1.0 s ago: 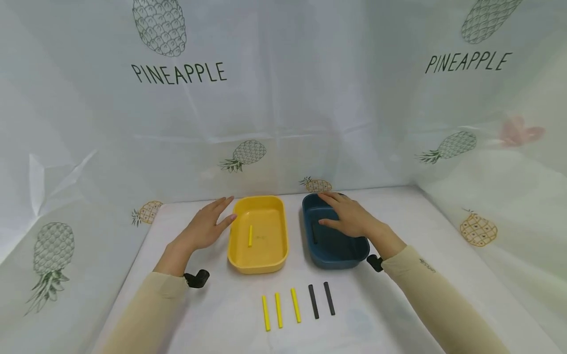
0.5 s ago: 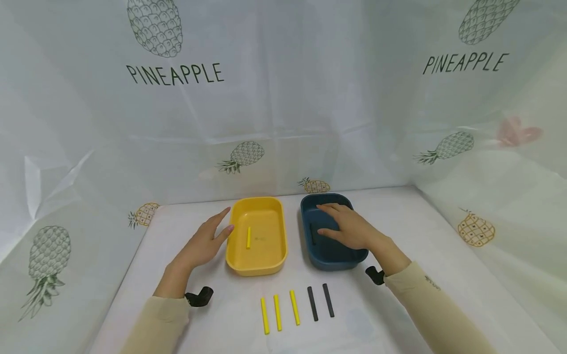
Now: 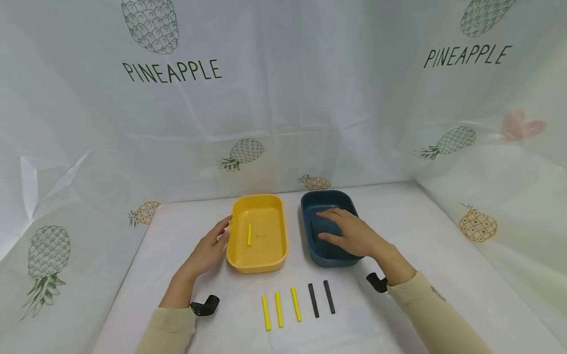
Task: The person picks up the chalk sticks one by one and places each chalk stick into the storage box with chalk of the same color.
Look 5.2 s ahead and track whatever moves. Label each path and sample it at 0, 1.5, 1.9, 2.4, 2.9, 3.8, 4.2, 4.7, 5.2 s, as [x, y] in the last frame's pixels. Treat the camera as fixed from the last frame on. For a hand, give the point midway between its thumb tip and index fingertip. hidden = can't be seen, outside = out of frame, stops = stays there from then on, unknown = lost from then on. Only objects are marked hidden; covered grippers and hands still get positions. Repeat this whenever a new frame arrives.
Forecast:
right hand: [321, 227] [301, 257] [294, 266] [286, 276] [275, 295] [262, 320] [262, 324] [262, 323] [260, 318]

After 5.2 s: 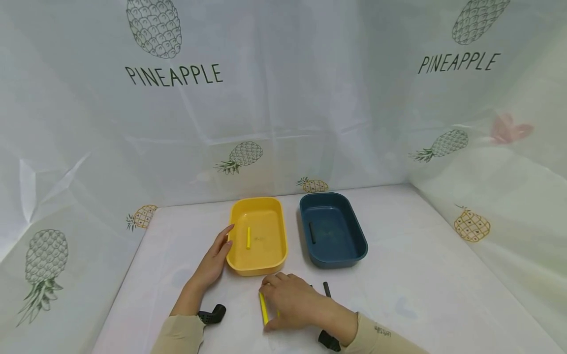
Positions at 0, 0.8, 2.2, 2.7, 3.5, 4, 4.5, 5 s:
yellow chalk stick: [263, 308] [259, 292] [258, 245] [256, 237] stops
right hand: [262, 320] [257, 299] [257, 249] [255, 241] stops

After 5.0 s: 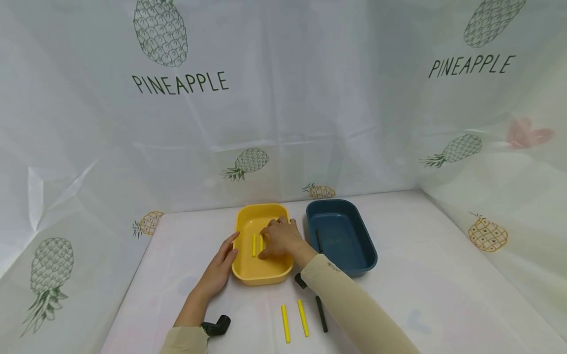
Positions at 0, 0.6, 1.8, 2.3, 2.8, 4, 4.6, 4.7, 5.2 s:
right hand: [260, 248] [260, 249] [260, 247] [260, 246] [258, 244] [261, 244] [268, 248] [269, 249] [274, 259]

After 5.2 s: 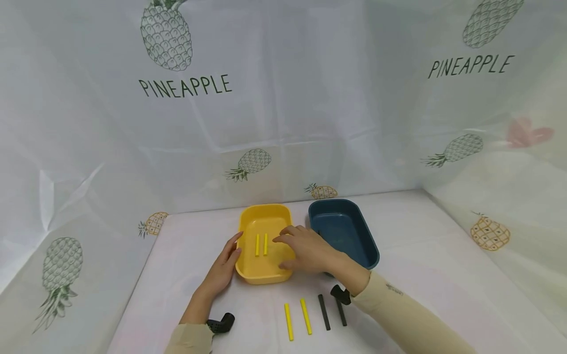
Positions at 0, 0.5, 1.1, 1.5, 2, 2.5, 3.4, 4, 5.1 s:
right hand: [277, 257] [283, 268] [289, 281] [291, 291] [291, 301] [290, 315] [289, 330] [288, 331] [287, 323]

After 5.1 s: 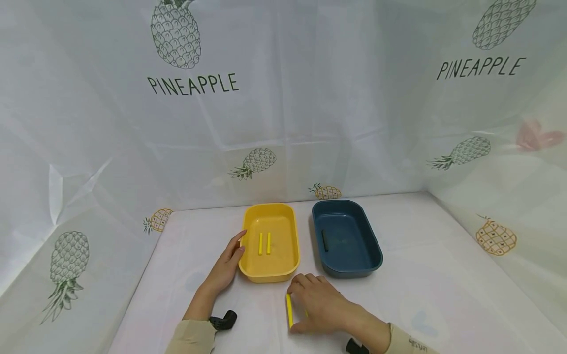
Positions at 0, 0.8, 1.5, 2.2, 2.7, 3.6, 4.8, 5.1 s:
yellow chalk stick: [290, 311] [290, 299] [289, 285] [284, 268] [280, 253] [277, 243] stops
right hand: [290, 322] [290, 308] [290, 291] [285, 273] [282, 258] [278, 247] stops

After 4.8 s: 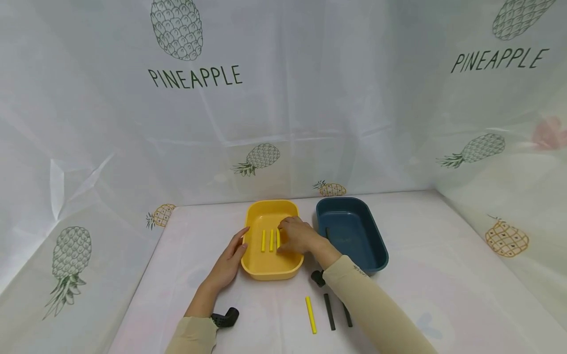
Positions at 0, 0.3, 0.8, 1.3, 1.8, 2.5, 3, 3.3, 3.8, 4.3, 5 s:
right hand: [278, 242] [279, 241] [280, 242] [279, 244] [279, 245] [278, 244] [277, 241] [278, 239] [283, 238] [289, 242] [297, 255]

